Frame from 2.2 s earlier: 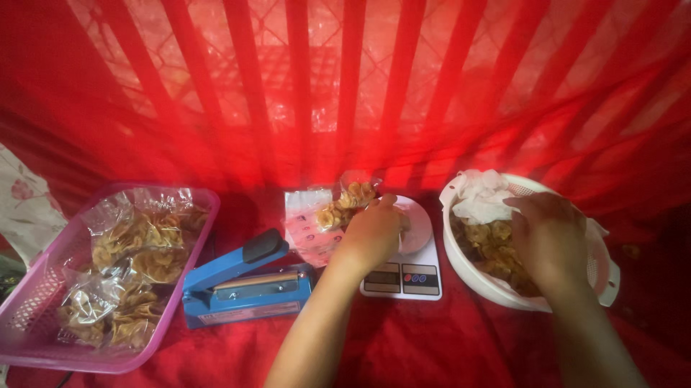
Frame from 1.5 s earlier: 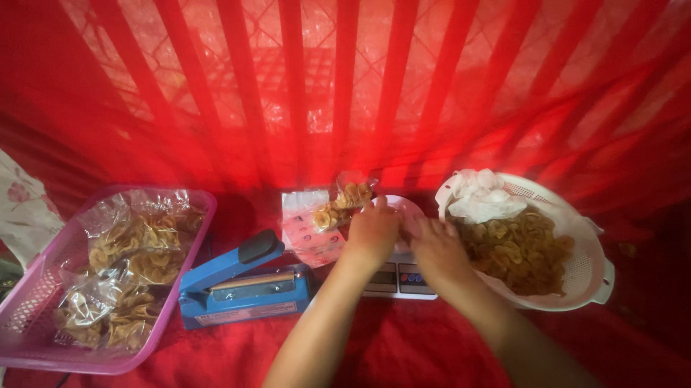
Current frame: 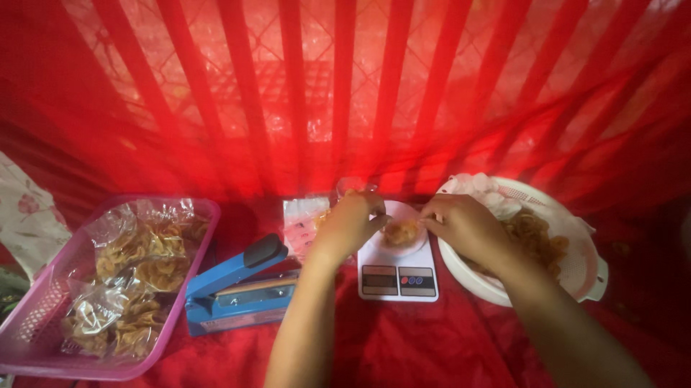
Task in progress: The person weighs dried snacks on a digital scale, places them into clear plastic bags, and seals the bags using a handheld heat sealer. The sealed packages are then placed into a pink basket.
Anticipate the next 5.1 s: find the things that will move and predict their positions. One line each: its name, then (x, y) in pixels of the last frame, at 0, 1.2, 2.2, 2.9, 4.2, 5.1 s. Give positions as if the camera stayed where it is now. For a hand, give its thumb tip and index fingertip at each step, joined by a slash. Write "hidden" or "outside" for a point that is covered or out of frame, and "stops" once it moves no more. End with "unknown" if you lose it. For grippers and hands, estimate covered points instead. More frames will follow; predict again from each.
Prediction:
clear plastic bag of banana chips: (402, 231) (421, 186) (405, 191) (407, 192) (413, 203) (400, 195)
left hand: (387, 220)/(381, 214) (393, 192)/(394, 194) (382, 180)/(394, 183) (385, 180)/(395, 182) (383, 180)/(393, 178) (377, 178)/(386, 180)
right hand: (424, 224)/(424, 220) (452, 173)/(437, 173) (424, 183)/(425, 163) (429, 181)/(426, 174) (432, 192)/(431, 180) (436, 178)/(434, 169)

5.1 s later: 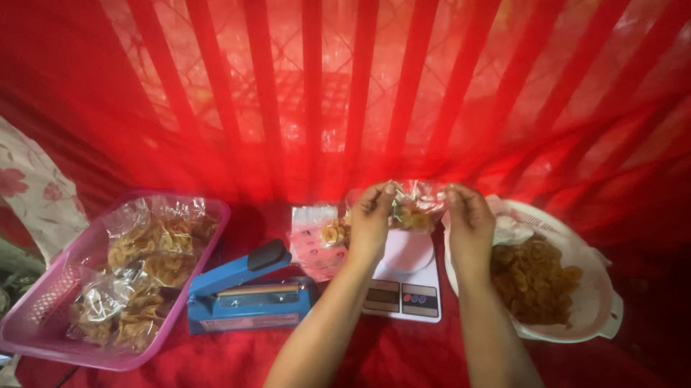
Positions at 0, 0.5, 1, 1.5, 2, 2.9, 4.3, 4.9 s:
clear plastic bag of banana chips: (411, 208) (406, 217) (406, 211) (410, 209) (406, 211) (425, 219) (402, 221) (401, 221)
left hand: (389, 189)/(398, 192) (387, 185)/(395, 186) (386, 181)/(393, 182) (394, 186)/(396, 182) (388, 183)/(392, 181) (412, 199)/(409, 181) (403, 196)/(406, 195) (396, 194)/(399, 193)
right hand: (449, 194)/(448, 185) (434, 203)/(421, 200) (440, 201)/(436, 191) (442, 200)/(442, 195) (432, 204)/(431, 189) (447, 198)/(450, 194) (432, 224)/(428, 202) (434, 215)/(436, 199)

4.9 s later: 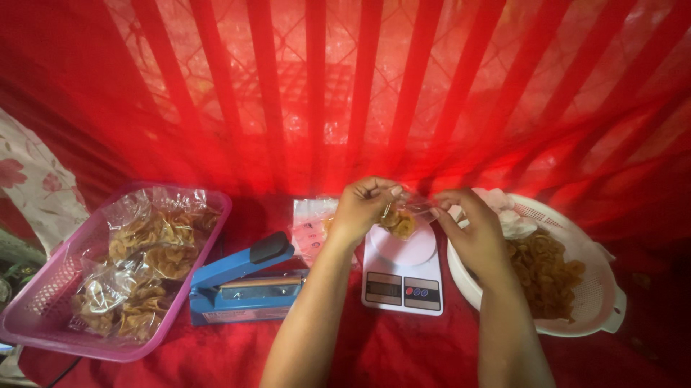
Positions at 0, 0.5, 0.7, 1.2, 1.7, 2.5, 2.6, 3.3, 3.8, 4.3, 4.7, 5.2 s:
clear plastic bag of banana chips: (402, 217) (409, 216) (409, 213) (417, 203) (411, 208) (380, 232) (369, 236) (254, 297) (245, 297) (250, 291) (257, 285) (243, 281)
left hand: (396, 189)/(400, 188) (401, 188)/(404, 185) (398, 186)/(402, 181) (391, 182)/(396, 180) (400, 182)/(404, 178) (358, 205)/(359, 201) (344, 212)/(350, 211) (267, 328)/(256, 302) (252, 314)/(246, 295) (255, 313)/(245, 297) (256, 315)/(244, 298) (250, 311)/(235, 298)
right hand: (435, 211)/(437, 194) (444, 198)/(437, 190) (432, 203)/(427, 192) (439, 195)/(438, 194) (441, 197)/(435, 188) (397, 212)/(387, 203) (387, 216)/(375, 211) (274, 297)/(257, 292) (276, 315)/(256, 303) (290, 313)/(270, 285) (316, 237)/(301, 227) (282, 285)/(266, 268)

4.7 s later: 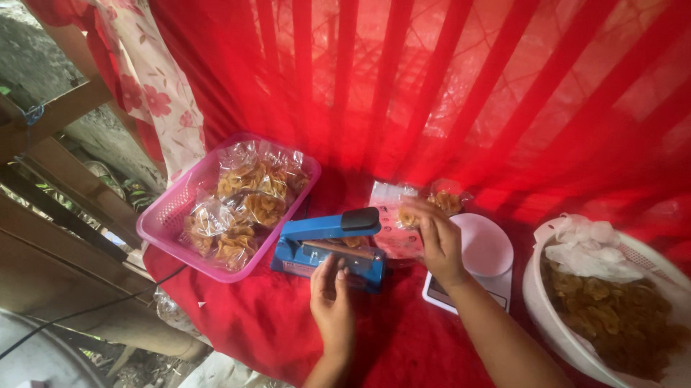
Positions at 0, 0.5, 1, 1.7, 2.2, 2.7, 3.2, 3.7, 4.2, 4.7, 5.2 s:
clear plastic bag of banana chips: (345, 248) (335, 241) (336, 238) (337, 239) (336, 238) (337, 236) (337, 236) (336, 238) (348, 248) (342, 247) (340, 244)
left hand: (340, 274)/(332, 256) (337, 268)/(325, 254) (338, 269)/(324, 256) (328, 272)/(318, 264) (329, 261)/(335, 267) (331, 259)/(339, 268) (332, 261)/(340, 269) (334, 261)/(341, 269) (337, 248)/(345, 257) (340, 255)/(346, 266) (341, 257)/(347, 265)
right hand: (416, 217)/(403, 205) (375, 252)/(365, 233) (375, 257)/(366, 239) (375, 258)/(367, 244) (374, 259)/(368, 246) (377, 258)/(369, 243) (378, 257)/(368, 243) (378, 260)/(366, 243) (372, 234)/(355, 222) (377, 248)/(359, 231) (377, 255)/(362, 236)

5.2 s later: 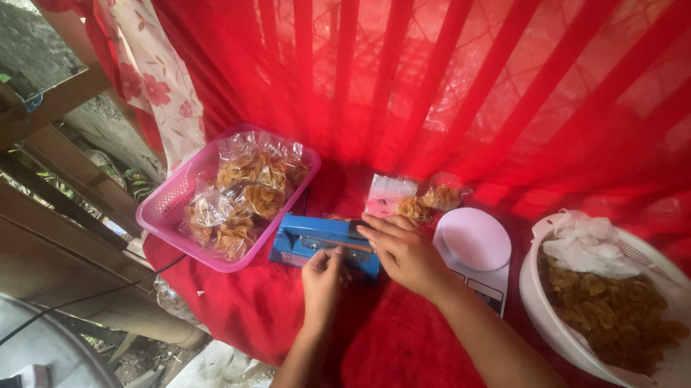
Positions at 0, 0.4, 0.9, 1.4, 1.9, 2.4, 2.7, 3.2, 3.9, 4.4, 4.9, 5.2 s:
clear plastic bag of banana chips: (338, 235) (339, 234) (340, 233) (339, 230) (339, 229) (339, 230) (347, 241) (456, 236) (473, 228) (472, 231) (390, 172) (262, 171)
left hand: (339, 248)/(345, 256) (338, 249)/(345, 257) (332, 249)/(341, 259) (341, 249)/(348, 256) (341, 249)/(349, 257) (345, 250)/(350, 258) (350, 244)/(355, 252) (464, 203)/(463, 213) (471, 226)/(475, 215) (470, 214)/(479, 212) (368, 157)/(373, 158) (263, 125)/(246, 113)
right hand: (375, 246)/(361, 227) (374, 247)/(361, 230) (372, 248)/(364, 232) (374, 246)/(365, 233) (376, 247)/(367, 232) (373, 246)/(364, 231) (380, 237)/(370, 213) (443, 249)/(448, 231) (475, 229)/(477, 212) (475, 230)/(478, 212) (522, 227)/(483, 218) (477, 230)/(464, 227)

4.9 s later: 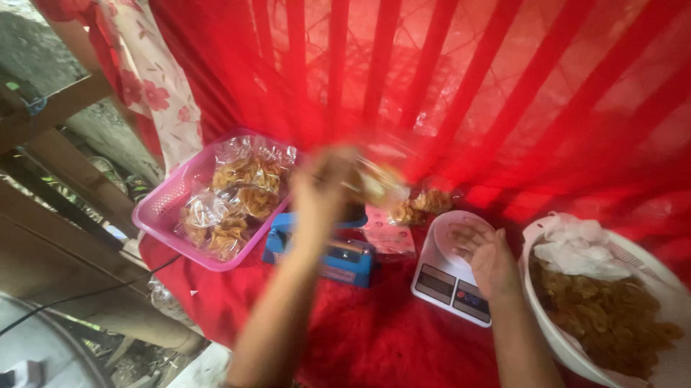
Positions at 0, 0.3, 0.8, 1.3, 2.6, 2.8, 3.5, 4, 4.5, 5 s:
clear plastic bag of banana chips: (375, 178) (251, 177) (233, 209) stops
empty clear plastic bag: hidden hidden (381, 227) (386, 222) (483, 216) (499, 220) (508, 227) (500, 238) (491, 237) (485, 235)
left hand: (346, 163)/(352, 163) (247, 133)/(231, 122) (395, 275)/(389, 260) (381, 250)/(383, 243) (491, 206)/(484, 213) (497, 201)/(487, 210) (500, 218)/(520, 215) (499, 237)/(517, 227) (498, 249)/(511, 219) (481, 237)/(495, 213)
right hand: (504, 230)/(467, 221) (461, 234)/(449, 231) (409, 282)/(404, 265) (393, 251)/(389, 231) (486, 220)/(505, 199) (511, 216)/(513, 209) (595, 271)/(597, 271) (596, 268)/(591, 270) (517, 237)/(507, 232) (503, 240)/(485, 223)

